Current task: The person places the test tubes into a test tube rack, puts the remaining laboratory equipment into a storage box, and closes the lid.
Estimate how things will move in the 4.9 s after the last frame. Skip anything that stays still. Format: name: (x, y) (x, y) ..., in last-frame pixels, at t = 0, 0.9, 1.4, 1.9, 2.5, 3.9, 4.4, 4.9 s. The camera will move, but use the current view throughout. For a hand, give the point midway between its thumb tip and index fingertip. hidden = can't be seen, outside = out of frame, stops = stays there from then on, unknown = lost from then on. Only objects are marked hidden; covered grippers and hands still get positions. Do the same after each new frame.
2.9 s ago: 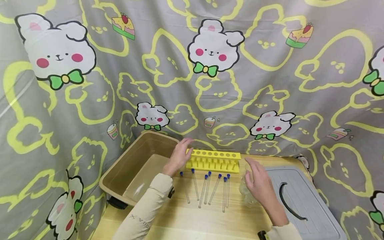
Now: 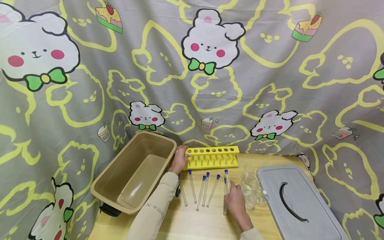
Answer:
yellow test tube rack: (212, 157) (215, 154) (214, 159) (211, 169) (211, 194) (208, 219) (209, 211) (210, 206)
blue-capped test tube: (228, 184) (234, 187) (249, 189) (260, 192) (267, 195) (248, 196) (239, 195) (231, 194)
left hand: (190, 152) (189, 151) (187, 155) (182, 162) (180, 183) (179, 208) (182, 202) (183, 196)
right hand: (231, 190) (234, 187) (246, 182) (256, 180) (262, 179) (249, 171) (241, 170) (233, 167)

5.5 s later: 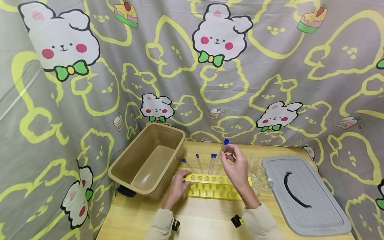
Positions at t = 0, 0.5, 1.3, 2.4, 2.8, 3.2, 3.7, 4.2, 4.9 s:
blue-capped test tube: (221, 154) (218, 157) (234, 165) (248, 174) (247, 178) (246, 180) stops
right hand: (223, 151) (219, 152) (237, 158) (252, 169) (251, 172) (250, 175) stops

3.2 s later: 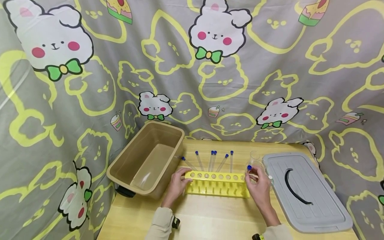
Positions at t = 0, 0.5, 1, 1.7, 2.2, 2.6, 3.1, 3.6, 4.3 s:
right hand: (250, 173) (248, 174) (248, 174) (248, 175) (249, 164) (233, 150) (224, 138) (229, 149) (233, 157)

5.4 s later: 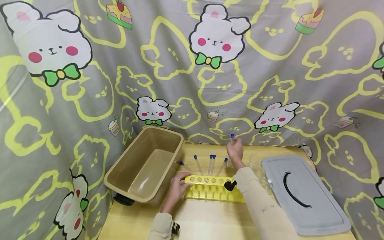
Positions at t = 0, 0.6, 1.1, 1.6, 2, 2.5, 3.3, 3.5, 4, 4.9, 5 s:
blue-capped test tube: (233, 147) (233, 144) (243, 148) (247, 157) (248, 163) (251, 169) (245, 175) (244, 176) (241, 179) (238, 184) (238, 184)
right hand: (233, 143) (234, 137) (245, 139) (251, 147) (253, 153) (255, 161) (248, 167) (247, 168) (243, 171) (239, 177) (239, 178)

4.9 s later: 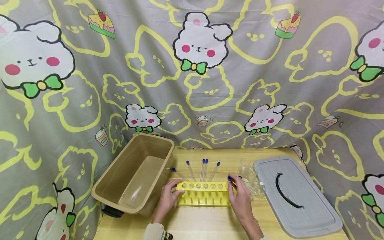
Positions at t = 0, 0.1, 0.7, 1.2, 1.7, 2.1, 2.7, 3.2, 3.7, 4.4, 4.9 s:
right hand: (229, 181) (229, 182) (229, 182) (229, 183) (232, 180) (214, 168) (207, 154) (212, 162) (215, 169) (215, 172) (214, 166)

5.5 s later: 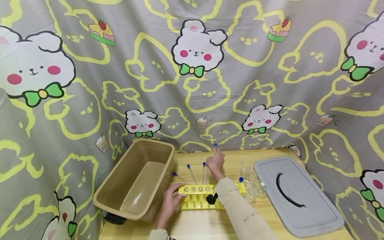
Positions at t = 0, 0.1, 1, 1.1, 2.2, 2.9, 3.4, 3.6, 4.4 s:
blue-capped test tube: (215, 157) (215, 155) (216, 154) (216, 154) (223, 163) (227, 170) (226, 176) (225, 178) (224, 184)
right hand: (214, 155) (215, 153) (217, 147) (219, 147) (227, 155) (229, 163) (229, 169) (228, 172) (226, 177)

